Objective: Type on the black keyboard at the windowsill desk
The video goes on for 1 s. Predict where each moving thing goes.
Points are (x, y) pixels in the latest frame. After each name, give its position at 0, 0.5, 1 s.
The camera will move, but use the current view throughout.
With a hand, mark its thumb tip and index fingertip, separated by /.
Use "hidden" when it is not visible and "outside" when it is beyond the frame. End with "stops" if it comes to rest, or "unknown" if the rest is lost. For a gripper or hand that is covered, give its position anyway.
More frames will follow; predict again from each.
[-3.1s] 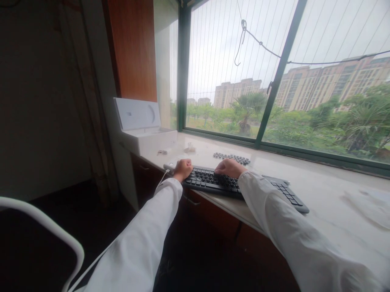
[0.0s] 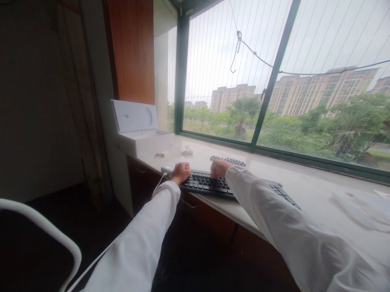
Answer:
right hand: (211, 178)/(212, 176) (214, 174)/(215, 176) (216, 171)/(215, 174)

